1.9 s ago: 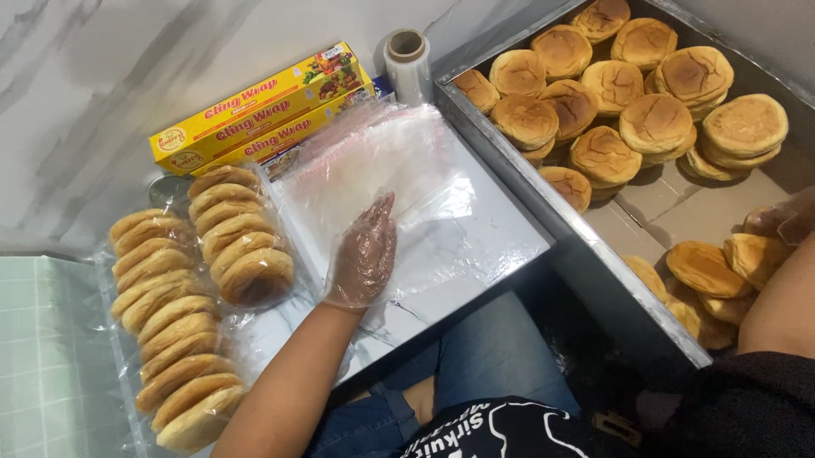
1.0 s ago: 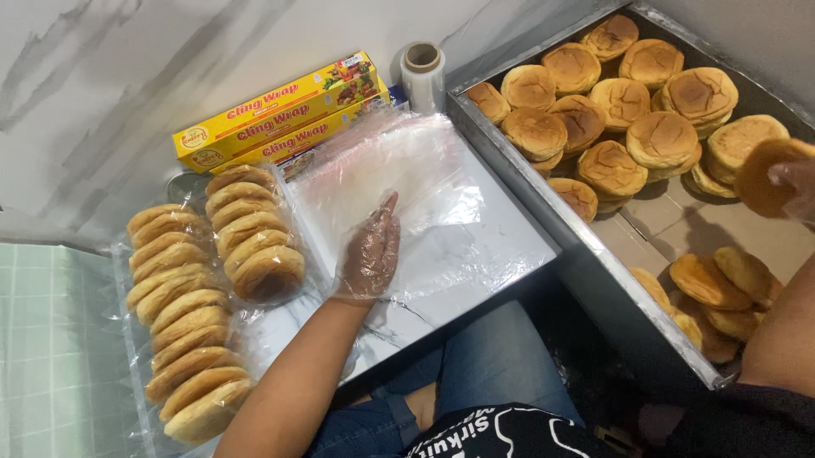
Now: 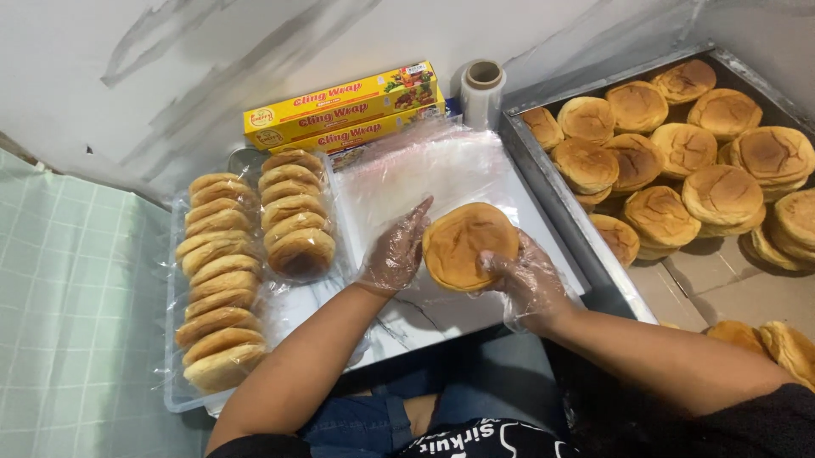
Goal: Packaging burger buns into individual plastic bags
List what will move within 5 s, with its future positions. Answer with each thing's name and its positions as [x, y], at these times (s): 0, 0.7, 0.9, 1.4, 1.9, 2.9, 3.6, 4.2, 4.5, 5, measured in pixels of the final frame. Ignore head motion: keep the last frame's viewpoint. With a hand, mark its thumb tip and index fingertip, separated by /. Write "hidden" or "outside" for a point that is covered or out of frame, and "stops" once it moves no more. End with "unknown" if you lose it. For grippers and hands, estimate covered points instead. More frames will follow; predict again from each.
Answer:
round golden burger bun: [469, 247] [472, 223] [469, 220] [461, 207] [454, 207] [451, 213] [433, 214] [433, 214] [432, 221] [425, 219]
clear plastic bag: [439, 248] [446, 233] [450, 230] [451, 224] [448, 221] [450, 223] [437, 222] stops
left hand: [424, 218]/[433, 192] [434, 234]/[451, 205] [446, 249]/[465, 220] [451, 250]/[466, 216] [454, 240]/[459, 212] [428, 216]/[422, 198] [437, 223]/[432, 211] [421, 209]/[425, 204] [427, 218]/[428, 206] [423, 212]/[426, 206]
right hand: [478, 251]/[483, 229] [482, 230]/[485, 213] [475, 232]/[476, 212] [483, 235]/[480, 222] [479, 230]/[475, 219] [484, 224]/[489, 191] [518, 211]/[474, 202] [480, 223]/[484, 217] [473, 227]/[479, 219] [493, 213]/[509, 185]

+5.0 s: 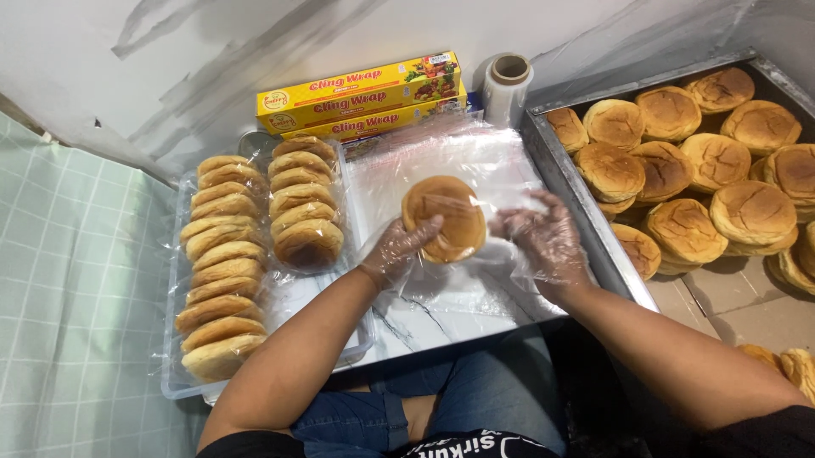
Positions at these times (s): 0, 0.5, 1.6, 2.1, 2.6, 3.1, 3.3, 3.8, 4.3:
round golden burger bun: [443, 219] [449, 211] [451, 245] [454, 236] [462, 234] [465, 236] [467, 235] [468, 239] [474, 230]
clear plastic bag: [456, 223] [457, 217] [457, 239] [459, 233] [465, 230] [468, 232] [468, 232] [468, 235] [473, 228]
left hand: [441, 211]/[444, 205] [455, 232]/[454, 209] [430, 203]/[434, 206] [419, 193]/[427, 197] [418, 193]/[430, 197] [421, 193]/[431, 193] [431, 205]/[432, 200] [432, 205]/[429, 204] [423, 200]/[423, 202]
right hand: [516, 217]/[534, 189] [500, 236]/[479, 220] [515, 210]/[506, 200] [512, 210]/[510, 208] [527, 199]/[517, 211] [529, 199]/[522, 209] [534, 197]/[526, 204] [509, 214]/[510, 201] [528, 207]/[514, 204]

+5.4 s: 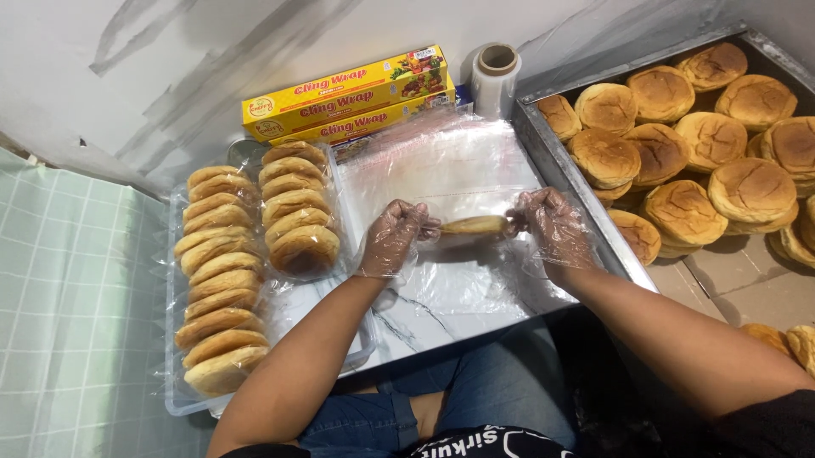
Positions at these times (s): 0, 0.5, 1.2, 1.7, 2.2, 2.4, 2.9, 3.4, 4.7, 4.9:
round golden burger bun: [474, 228] [473, 236] [474, 241] [468, 246] [469, 236] [481, 216] [462, 234] [458, 258] [434, 223] [430, 223]
clear plastic bag: [471, 221] [471, 225] [471, 231] [466, 238] [466, 235] [481, 216] [462, 236] [461, 258] [436, 219] [431, 221]
left hand: [429, 202]/[427, 216] [429, 214]/[419, 222] [419, 230]/[418, 220] [423, 233]/[424, 222] [423, 204]/[409, 197] [435, 210]/[397, 176] [457, 239]/[463, 223] [459, 251]/[459, 238] [427, 217]/[426, 202] [436, 219]/[429, 202]
right hand: [526, 190]/[522, 208] [517, 201]/[519, 199] [514, 224]/[515, 195] [511, 240]/[481, 225] [488, 255]/[478, 227] [493, 229]/[498, 204] [459, 238]/[454, 209] [490, 223]/[483, 218] [480, 274]/[471, 224] [484, 254]/[481, 207]

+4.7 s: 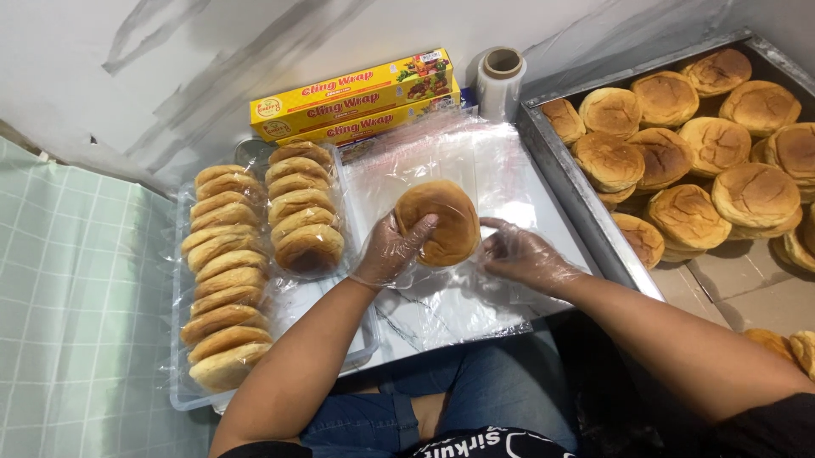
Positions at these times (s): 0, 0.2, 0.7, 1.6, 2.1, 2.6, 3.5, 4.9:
round golden burger bun: [437, 223] [433, 222] [339, 175] [319, 280] [322, 261] [318, 273] [312, 269] [309, 273]
clear plastic bag: [439, 219] [434, 220] [334, 166] [319, 280] [322, 262] [318, 275] [315, 271] [309, 276]
left hand: [430, 216]/[429, 202] [439, 219]/[433, 201] [344, 192]/[313, 166] [326, 286]/[313, 272] [317, 268]/[311, 241] [327, 288]/[313, 279] [345, 274]/[345, 271] [439, 225]/[440, 223]
right hand: [482, 274]/[474, 224] [486, 254]/[484, 207] [490, 240]/[492, 204] [487, 247]/[480, 222] [489, 244]/[481, 221] [487, 243]/[479, 222] [488, 245]/[481, 223] [476, 255]/[472, 232]

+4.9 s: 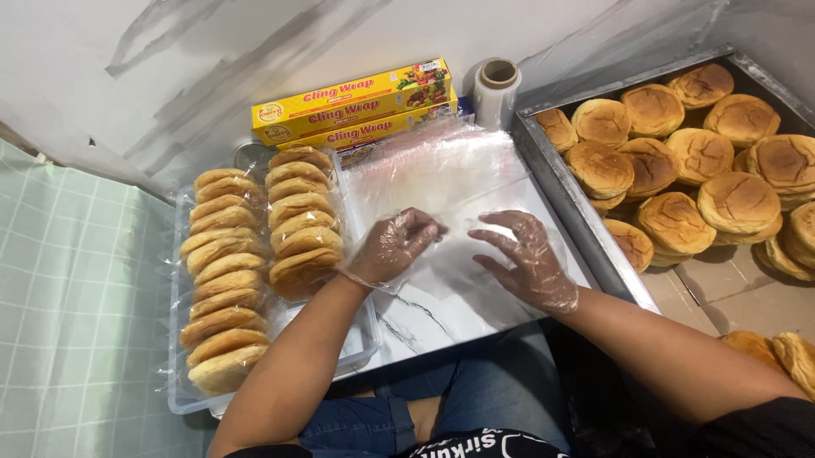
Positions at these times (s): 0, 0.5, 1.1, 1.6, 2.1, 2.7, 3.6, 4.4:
clear plastic bag: [452, 216] [458, 243] [463, 254] [463, 263] [461, 258] [461, 260] [448, 248] [437, 234]
left hand: [439, 227]/[440, 226] [444, 264]/[457, 243] [456, 240]/[471, 234] [462, 258]/[476, 245] [463, 258]/[473, 250] [492, 296]/[507, 290] [446, 244]/[456, 215] [424, 216]/[430, 195]
right hand: [475, 256]/[471, 235] [468, 266]/[462, 241] [474, 268]/[467, 265] [473, 272]/[459, 270] [479, 275]/[457, 261] [471, 274]/[454, 251] [468, 282]/[442, 249] [725, 286]/[749, 293]

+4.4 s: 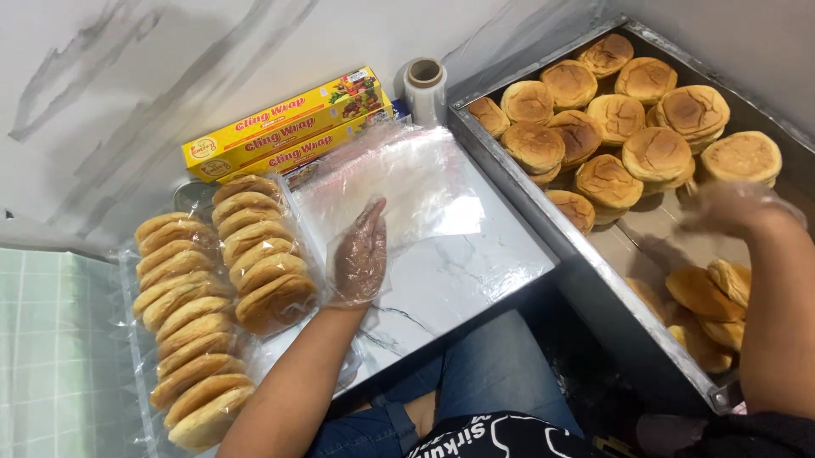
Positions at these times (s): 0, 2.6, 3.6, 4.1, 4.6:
clear plastic bag: [397, 235] [392, 240] [398, 246] [397, 248] [413, 265]
burger bun with ragged pale edge: [731, 282] hidden [436, 241] [442, 245] [466, 218]
left hand: [381, 221]/[383, 199] [376, 220]/[379, 200] [380, 223]/[388, 198] [376, 225]/[386, 200] [409, 253]/[415, 240]

